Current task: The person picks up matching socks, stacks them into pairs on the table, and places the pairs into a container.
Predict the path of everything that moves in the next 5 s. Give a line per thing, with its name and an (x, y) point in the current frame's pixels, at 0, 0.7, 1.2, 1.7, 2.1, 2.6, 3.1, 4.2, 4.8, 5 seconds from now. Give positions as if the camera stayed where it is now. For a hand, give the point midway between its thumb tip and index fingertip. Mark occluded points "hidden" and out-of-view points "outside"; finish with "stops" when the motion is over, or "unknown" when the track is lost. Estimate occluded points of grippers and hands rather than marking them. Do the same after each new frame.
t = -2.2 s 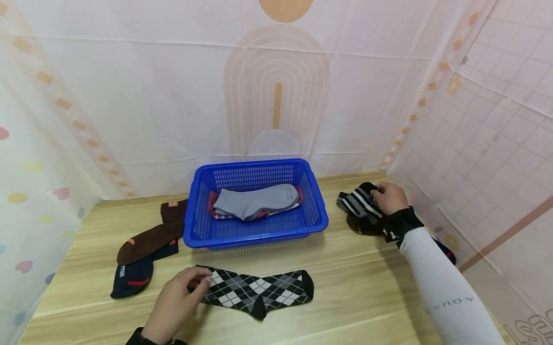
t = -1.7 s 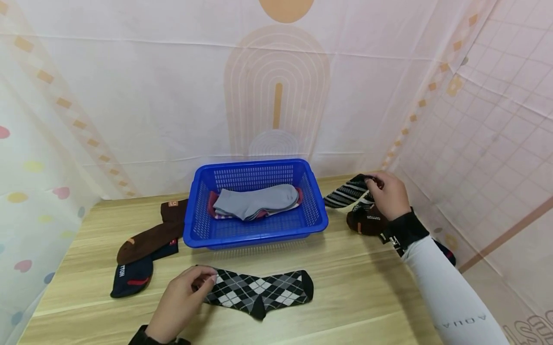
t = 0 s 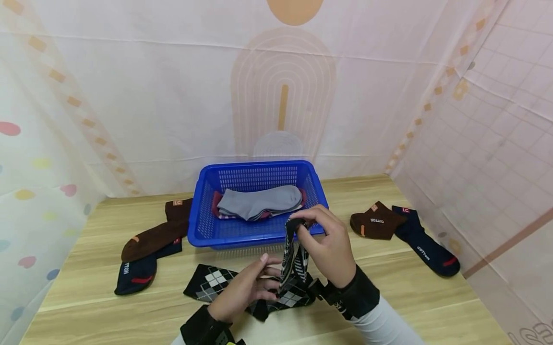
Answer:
black and white striped sock: (294, 251) (285, 255) (253, 241) (221, 269) (225, 278) (245, 299) (233, 292) (201, 275) (226, 255) (235, 260)
left hand: (262, 255) (253, 253) (200, 226) (190, 226) (204, 236) (236, 265) (212, 257) (136, 244) (142, 236) (157, 242)
right hand: (282, 220) (286, 228) (270, 238) (230, 291) (232, 288) (235, 270) (225, 279) (229, 288) (273, 248) (283, 251)

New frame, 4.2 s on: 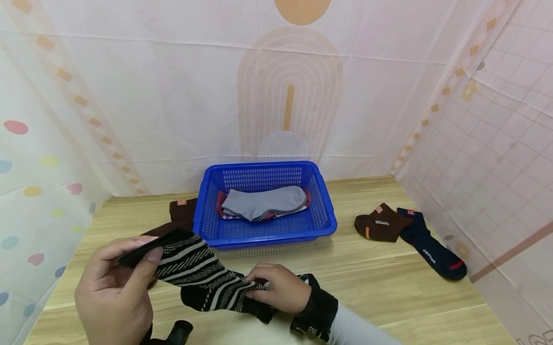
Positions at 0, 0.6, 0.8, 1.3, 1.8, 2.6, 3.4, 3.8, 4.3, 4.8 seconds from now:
black and white striped sock: (206, 276) (230, 256) (240, 261) (254, 289) (257, 294) (258, 293) (260, 295) (259, 296) (260, 295) (261, 278)
black and grey argyle sock: (262, 310) (262, 310) (262, 310) (262, 310) hidden hidden hidden hidden hidden (274, 259)
left hand: (142, 244) (148, 237) (162, 243) (185, 266) (191, 274) (191, 279) (202, 275) (200, 278) (202, 272) (196, 261)
right hand: (234, 289) (278, 249) (287, 252) (291, 269) (290, 274) (295, 272) (297, 280) (297, 281) (297, 277) (299, 260)

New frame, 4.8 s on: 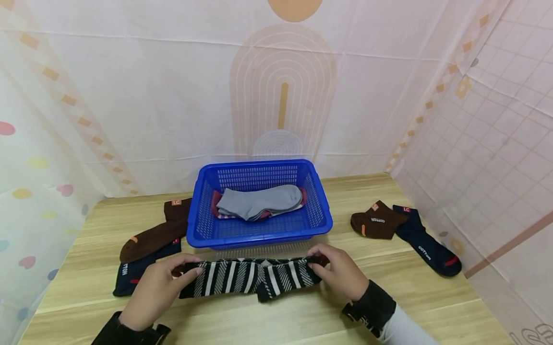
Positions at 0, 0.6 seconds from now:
black and white striped sock: (257, 278) (258, 234)
left hand: (191, 262) (185, 211)
right hand: (295, 259) (299, 210)

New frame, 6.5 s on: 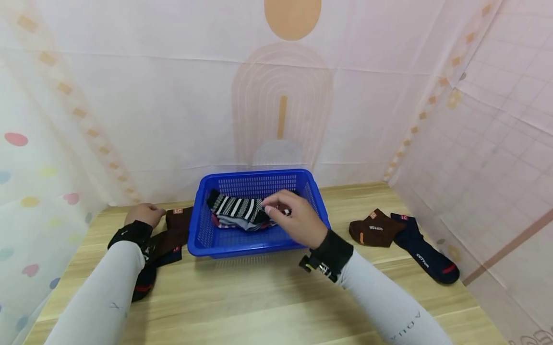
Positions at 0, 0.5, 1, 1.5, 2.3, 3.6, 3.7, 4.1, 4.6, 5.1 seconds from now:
brown cotton sock: (173, 231) (175, 230) (174, 227) (171, 214) (215, 217) (269, 318) (267, 318) (264, 301) (271, 268) (274, 273)
left hand: (151, 214) (159, 221) (161, 205) (153, 186) (190, 199) (257, 287) (257, 286) (253, 271) (246, 240) (252, 249)
right hand: (252, 207) (245, 262) (248, 271) (247, 267) (255, 253) (245, 289) (247, 296) (250, 283) (258, 260) (256, 258)

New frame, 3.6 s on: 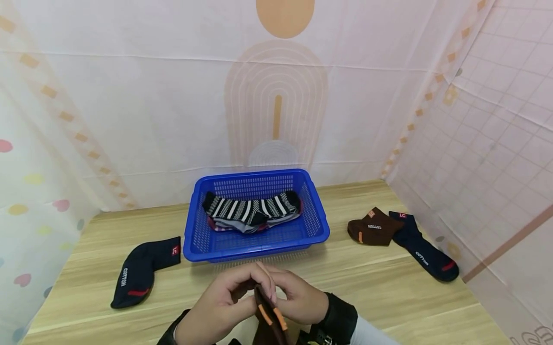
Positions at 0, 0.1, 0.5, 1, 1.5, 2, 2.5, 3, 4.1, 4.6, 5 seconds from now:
brown cotton sock: (269, 324) (267, 324) (263, 306) (270, 272) (273, 276) (260, 267) (246, 260) (235, 257) (249, 294) (254, 305) (255, 304)
left hand: (256, 293) (255, 292) (251, 276) (243, 243) (250, 253) (237, 247) (210, 236) (196, 231) (199, 277) (205, 289) (213, 293)
right hand: (243, 294) (246, 301) (248, 288) (256, 264) (254, 261) (248, 266) (246, 270) (248, 271) (276, 274) (275, 283) (275, 277)

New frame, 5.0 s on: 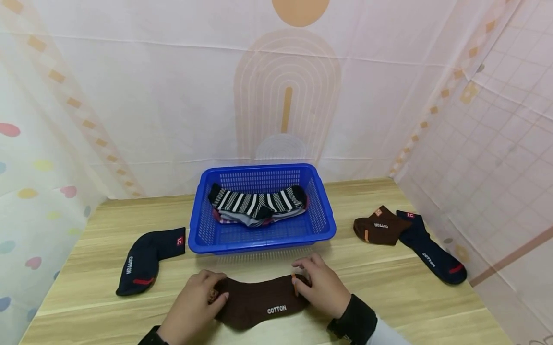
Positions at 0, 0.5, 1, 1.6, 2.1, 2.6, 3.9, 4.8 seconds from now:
brown cotton sock: (381, 227) (381, 227) (381, 227) (381, 227) (381, 227) (381, 227) (372, 230) (369, 210)
left hand: (216, 285) (236, 299) (239, 307) (242, 302) (228, 288) (218, 290) (217, 295) (227, 285)
right hand: (279, 273) (259, 297) (272, 297) (274, 290) (323, 247) (375, 220) (360, 225) (358, 198)

